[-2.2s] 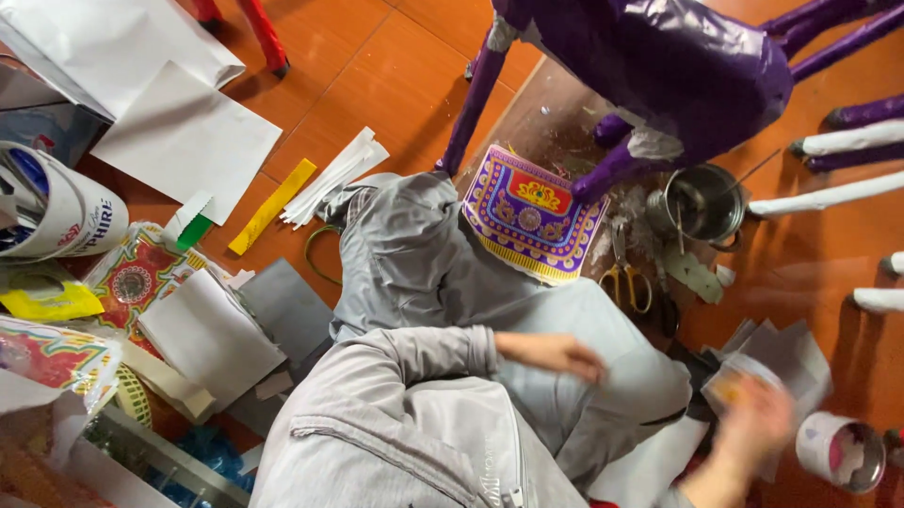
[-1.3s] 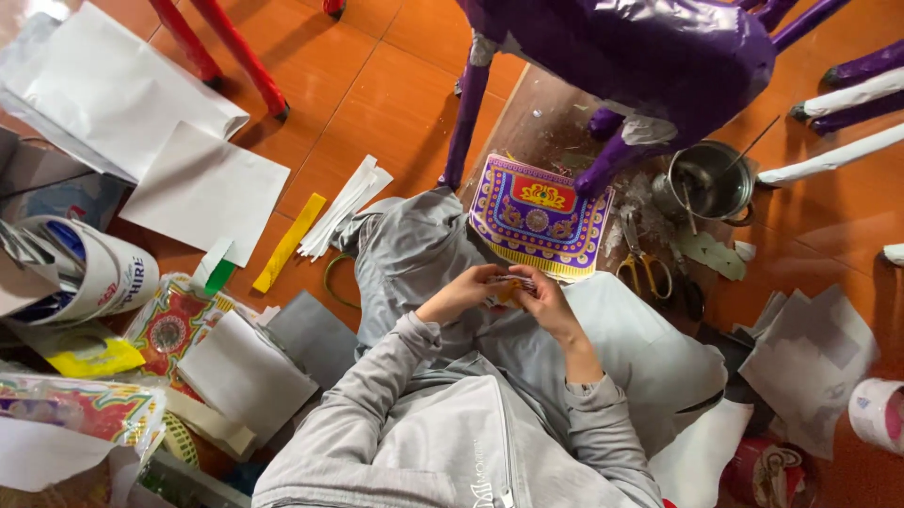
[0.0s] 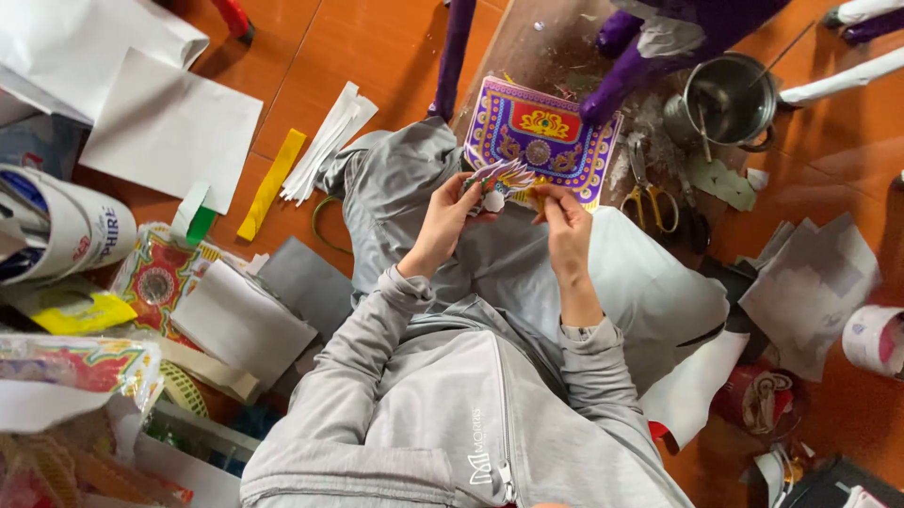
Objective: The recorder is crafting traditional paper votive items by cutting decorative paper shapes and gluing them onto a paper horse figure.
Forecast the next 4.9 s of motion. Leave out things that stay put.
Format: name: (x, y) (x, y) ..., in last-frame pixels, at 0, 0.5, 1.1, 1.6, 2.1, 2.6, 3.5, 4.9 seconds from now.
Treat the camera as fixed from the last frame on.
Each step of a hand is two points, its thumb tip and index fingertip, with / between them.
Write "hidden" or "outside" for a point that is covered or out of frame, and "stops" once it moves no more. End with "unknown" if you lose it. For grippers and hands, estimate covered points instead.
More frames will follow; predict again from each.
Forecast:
stack of colorful paper cutouts: (503, 179) (517, 175) (533, 207) (602, 226) (880, 420) (800, 422) hidden hidden
small white-backed decorative paper cutout: hidden hidden hidden hidden hidden hidden (507, 215) (493, 233)
left hand: (476, 183)/(486, 179) (493, 186)/(499, 181) (504, 206)/(511, 203) (551, 235)/(556, 228) (540, 328)/(523, 329) (525, 275)/(516, 288) (487, 200)/(499, 210) (493, 234)/(507, 217)
right hand: (549, 195)/(539, 188) (515, 196)/(517, 193) (521, 216)/(522, 200) (584, 230)/(583, 229) (809, 399)/(806, 392) (760, 407)/(757, 421) (538, 232)/(529, 217) (506, 233)/(504, 229)

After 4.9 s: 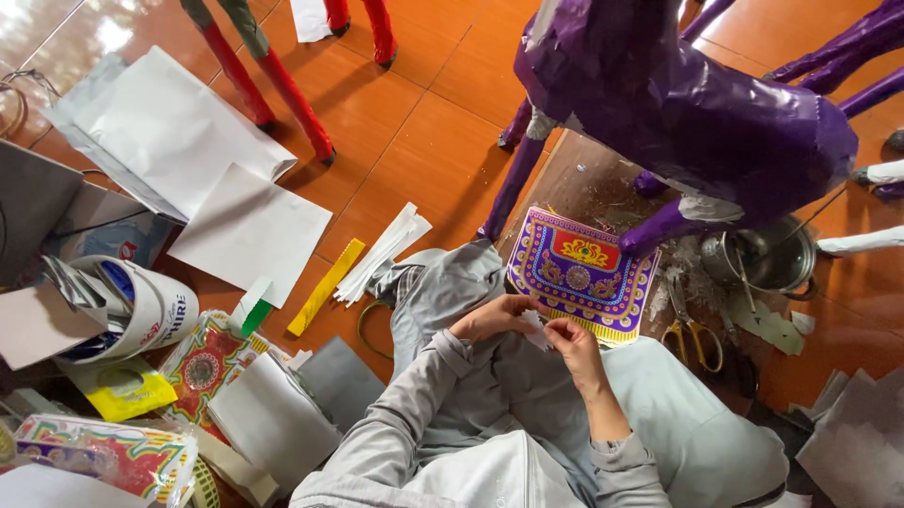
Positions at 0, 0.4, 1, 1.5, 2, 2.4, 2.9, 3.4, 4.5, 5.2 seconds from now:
small white-backed decorative paper cutout: (534, 329) (542, 325) (770, 309) (748, 294) (726, 279) (708, 267) (555, 312) (526, 321) stops
left hand: (533, 329)/(547, 315) (535, 315)/(536, 318) (528, 309)/(535, 316) (523, 305)/(531, 313) (524, 305)/(533, 313) (522, 309)/(530, 313) (543, 319)/(554, 292) (523, 328)/(523, 320) (524, 331)/(517, 322) (523, 330)/(516, 323)
right hand: (546, 329)/(544, 326) (553, 322)/(552, 321) (774, 310)/(774, 314) (731, 236)/(733, 240) (708, 237)/(707, 231) (714, 281)/(711, 251) (570, 314)/(568, 282) (532, 326)/(527, 312) (535, 328)/(535, 311) (544, 327)/(547, 318)

